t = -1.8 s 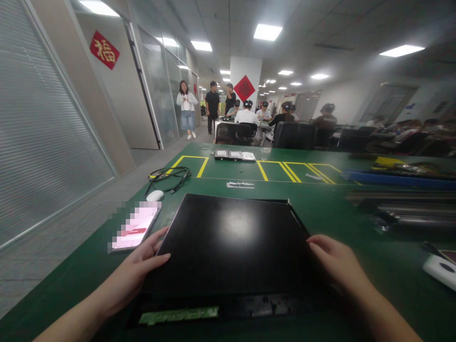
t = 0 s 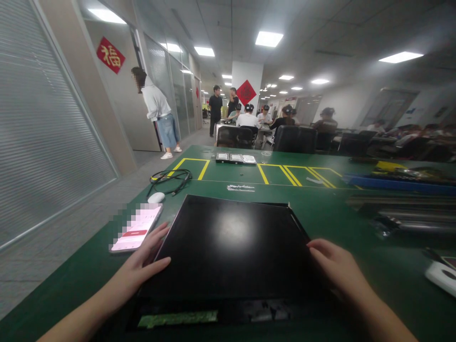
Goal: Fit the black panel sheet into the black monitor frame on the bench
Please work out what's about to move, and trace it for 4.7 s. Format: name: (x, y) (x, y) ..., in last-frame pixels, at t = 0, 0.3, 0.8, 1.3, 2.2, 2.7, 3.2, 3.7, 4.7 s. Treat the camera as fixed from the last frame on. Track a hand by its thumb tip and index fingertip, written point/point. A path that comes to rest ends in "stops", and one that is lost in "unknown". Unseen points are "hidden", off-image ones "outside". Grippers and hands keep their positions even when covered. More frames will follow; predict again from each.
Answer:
left hand: (167, 253)/(171, 227) (167, 254)/(172, 229) (170, 251)/(174, 231) (172, 250)/(176, 234) (172, 252)/(174, 239) (169, 286)/(187, 259) (156, 304)/(185, 273) (152, 308)/(183, 287) (154, 260)/(170, 249)

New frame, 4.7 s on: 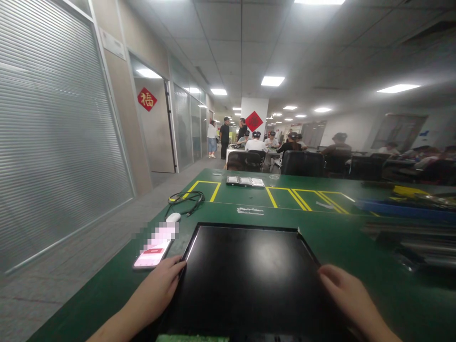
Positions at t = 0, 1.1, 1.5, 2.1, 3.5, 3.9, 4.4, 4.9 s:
left hand: (178, 273)/(190, 265) (176, 273)/(190, 260) (176, 271)/(191, 257) (183, 260)/(185, 247) (190, 256)/(190, 248) (190, 256)/(193, 251) (191, 261)/(194, 249) (190, 260)/(191, 245)

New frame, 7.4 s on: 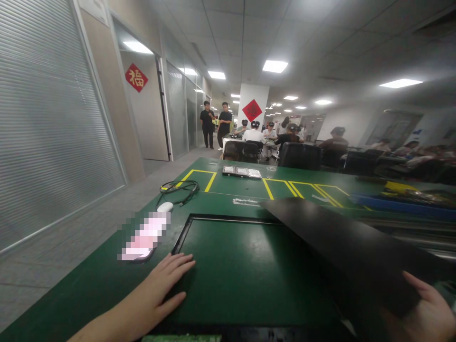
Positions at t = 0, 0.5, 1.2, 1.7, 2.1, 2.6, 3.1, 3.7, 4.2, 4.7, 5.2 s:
black panel sheet: hidden (355, 249) (345, 244) (344, 245) (343, 245) (339, 239) (324, 232) (258, 260) (235, 249) (235, 253) (234, 253)

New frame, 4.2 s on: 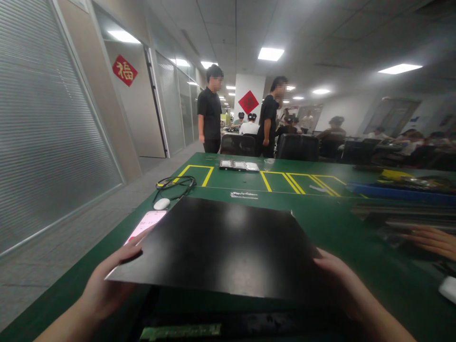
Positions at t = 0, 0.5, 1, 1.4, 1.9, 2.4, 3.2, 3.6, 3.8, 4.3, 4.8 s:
black panel sheet: (229, 241) (229, 244) (228, 245) (231, 247) (234, 249) stops
left hand: (147, 242)/(153, 224) (152, 243)/(158, 225) (157, 246)/(164, 227) (163, 254)/(171, 230) (168, 255)/(174, 233) (169, 255)/(173, 234) (174, 259)/(175, 236) (174, 259)/(177, 235) (174, 259)/(177, 235) (176, 261)/(179, 236) (176, 256)/(178, 235)
right hand: (313, 258)/(298, 246) (309, 260)/(305, 249) (314, 258)/(310, 244) (319, 257)/(313, 246) (320, 256)/(314, 248) (318, 255)/(313, 249) (317, 256)/(311, 254) (316, 256)/(311, 256) stops

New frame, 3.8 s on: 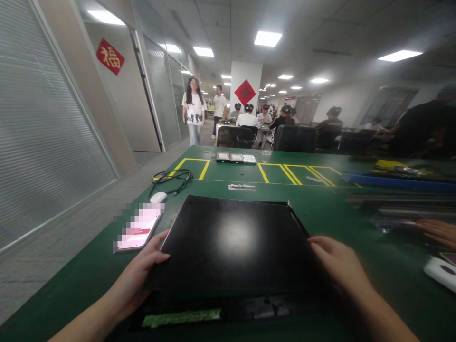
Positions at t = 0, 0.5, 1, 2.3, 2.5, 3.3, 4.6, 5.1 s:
left hand: (173, 251)/(175, 228) (175, 253)/(177, 228) (176, 248)/(176, 228) (177, 249)/(177, 228) (179, 250)/(177, 229) (177, 249)/(175, 229) (173, 252)/(178, 234) (173, 258)/(178, 244)

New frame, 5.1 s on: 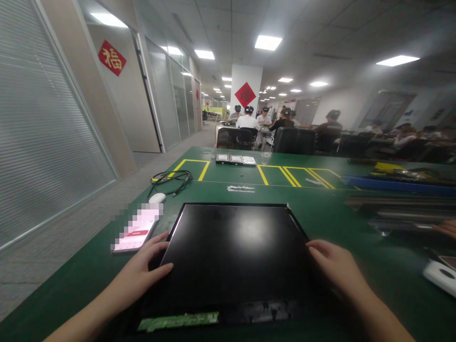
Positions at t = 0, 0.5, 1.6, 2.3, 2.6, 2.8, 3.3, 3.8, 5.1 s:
left hand: (171, 260)/(176, 245) (170, 260)/(174, 245) (171, 268)/(177, 244) (162, 304)/(188, 263) (161, 305)/(189, 276) (161, 304)/(189, 277) (163, 303)/(189, 278) (155, 270)/(177, 252) (158, 262)/(171, 241)
right hand: (311, 247)/(305, 249) (312, 252)/(305, 248) (310, 251)/(305, 251) (309, 249)/(304, 249) (311, 249)/(305, 250) (310, 249)/(305, 250) (310, 250)/(305, 250) (311, 250)/(305, 250) (318, 252)/(313, 244)

